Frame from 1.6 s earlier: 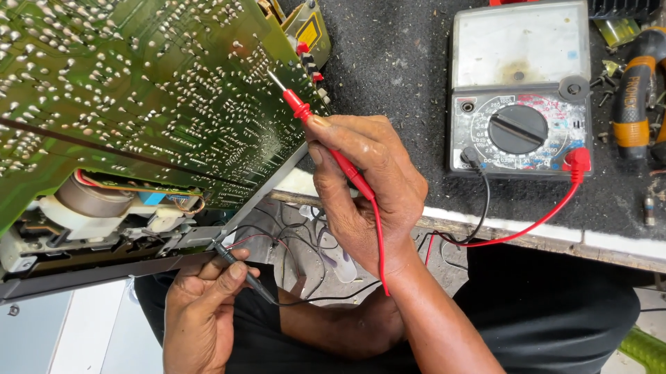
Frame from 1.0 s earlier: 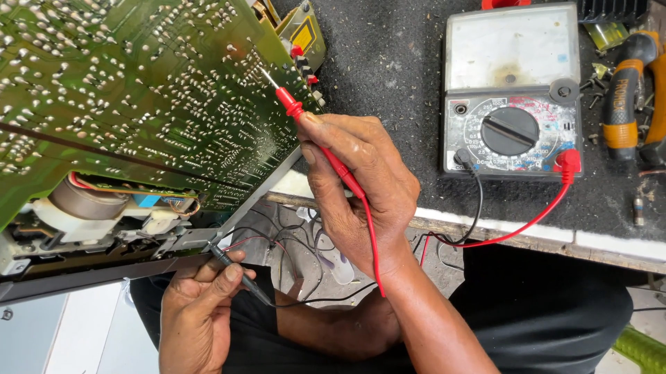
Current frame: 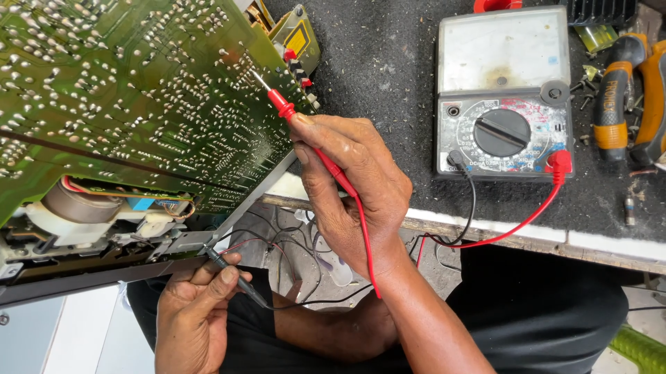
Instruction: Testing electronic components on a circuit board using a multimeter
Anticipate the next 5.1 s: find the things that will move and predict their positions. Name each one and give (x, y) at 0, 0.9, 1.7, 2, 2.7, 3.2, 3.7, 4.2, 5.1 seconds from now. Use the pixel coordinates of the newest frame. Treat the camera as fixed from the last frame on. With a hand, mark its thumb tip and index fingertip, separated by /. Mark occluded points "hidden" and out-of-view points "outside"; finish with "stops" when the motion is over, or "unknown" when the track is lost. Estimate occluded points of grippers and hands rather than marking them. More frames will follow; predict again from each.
red multimeter probe: (309, 140) (303, 137) (304, 136) (303, 137) (313, 139) (587, 88) (549, 104) (405, 135) (308, 114)
left hand: (233, 275)/(220, 254) (230, 274)/(221, 252) (232, 275)/(227, 265) (232, 274)/(234, 264) (234, 271)/(238, 260) (241, 272)/(241, 260) (241, 271)/(239, 259) (239, 270)/(240, 260) (237, 272)/(231, 258)
right hand: (303, 149)/(299, 126) (301, 148)/(293, 127) (300, 148)/(294, 126) (298, 148)/(292, 125) (310, 149)/(301, 125) (498, 101)/(524, 95) (470, 125)/(512, 132) (395, 154)/(417, 86) (293, 107)/(284, 86)

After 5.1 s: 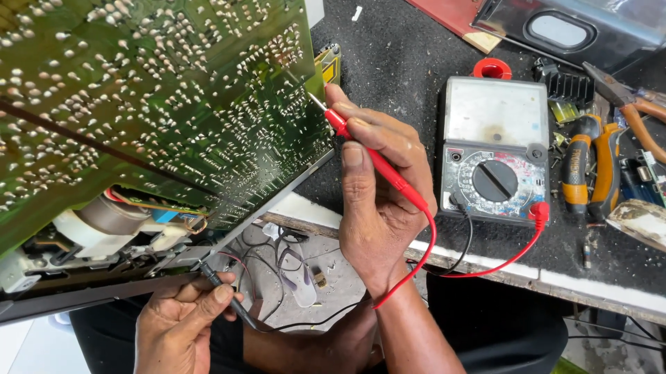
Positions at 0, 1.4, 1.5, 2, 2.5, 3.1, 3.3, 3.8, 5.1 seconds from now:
red multimeter probe: (371, 156) (390, 167) (394, 169) (395, 187) (382, 192) (380, 189) (382, 187) (383, 183) (384, 180)
left hand: (226, 290)/(220, 275) (224, 289)/(218, 277) (226, 288)/(217, 277) (230, 291)/(233, 274) (231, 295)/(230, 279) (230, 293)/(230, 277) (230, 292)/(230, 278) (231, 293)/(231, 282) (231, 289)/(220, 285)
right hand: (358, 148)/(353, 129) (372, 158)/(364, 137) (374, 162)/(366, 145) (375, 173)/(358, 158) (364, 181)/(343, 164) (364, 178)/(344, 164) (365, 177)/(345, 160) (363, 170)/(347, 155) (363, 167)/(346, 154)

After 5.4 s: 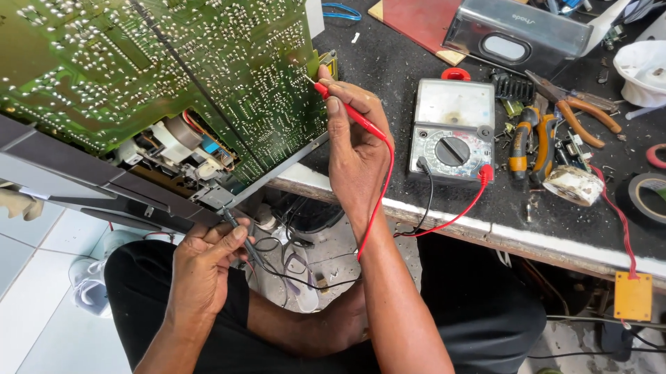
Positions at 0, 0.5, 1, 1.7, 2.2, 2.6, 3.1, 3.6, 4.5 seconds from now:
left hand: (244, 232)/(245, 226) (243, 232)/(225, 235) (243, 231)/(229, 232) (243, 232)/(244, 231) (243, 231)/(239, 228) (243, 231)/(239, 227) (243, 231)/(233, 228) stops

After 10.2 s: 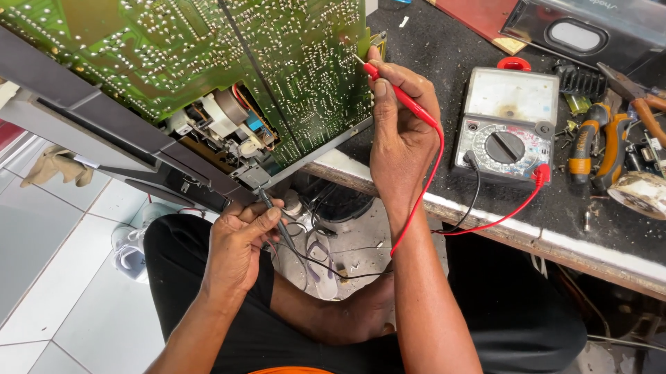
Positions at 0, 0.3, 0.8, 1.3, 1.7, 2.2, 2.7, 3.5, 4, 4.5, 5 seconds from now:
red multimeter probe: (400, 95) (400, 94) (394, 92) (385, 66) (395, 59) (408, 72) (409, 83) (406, 93) (411, 81) (414, 83) (415, 84)
black multimeter probe: (276, 220) (275, 218) (273, 219) (275, 230) (277, 239) (277, 223) (282, 208) (281, 212) stops
left hand: (278, 213)/(280, 204) (276, 214)/(279, 207) (276, 214)/(265, 213) (279, 226)/(281, 222) (278, 234)/(279, 229) (276, 217)/(267, 198) (280, 203)/(272, 202) (282, 204)/(266, 208) (283, 206)/(276, 204) stops
right hand: (383, 85)/(379, 71) (385, 84)/(380, 72) (380, 84)/(376, 69) (376, 62)/(371, 50) (383, 55)/(379, 44) (392, 63)/(388, 53) (389, 72)/(383, 59) (385, 80)/(379, 74) (395, 72)/(389, 61) (399, 72)/(393, 61) (399, 73)/(395, 63)

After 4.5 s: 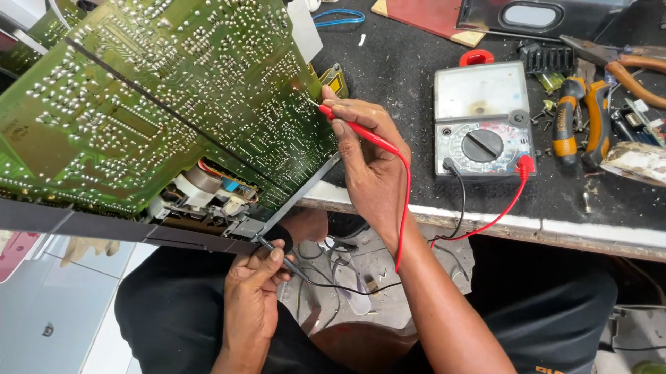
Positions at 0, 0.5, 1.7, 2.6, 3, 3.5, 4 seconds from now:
red multimeter probe: (357, 129) (358, 130) (363, 135) (364, 136) (362, 135) (364, 134) (383, 162)
right hand: (340, 122)/(331, 114) (340, 123)/(333, 115) (346, 130)/(339, 120) (347, 131)/(339, 120) (345, 131)/(337, 119) (346, 130)/(339, 119) (366, 158)/(349, 143)

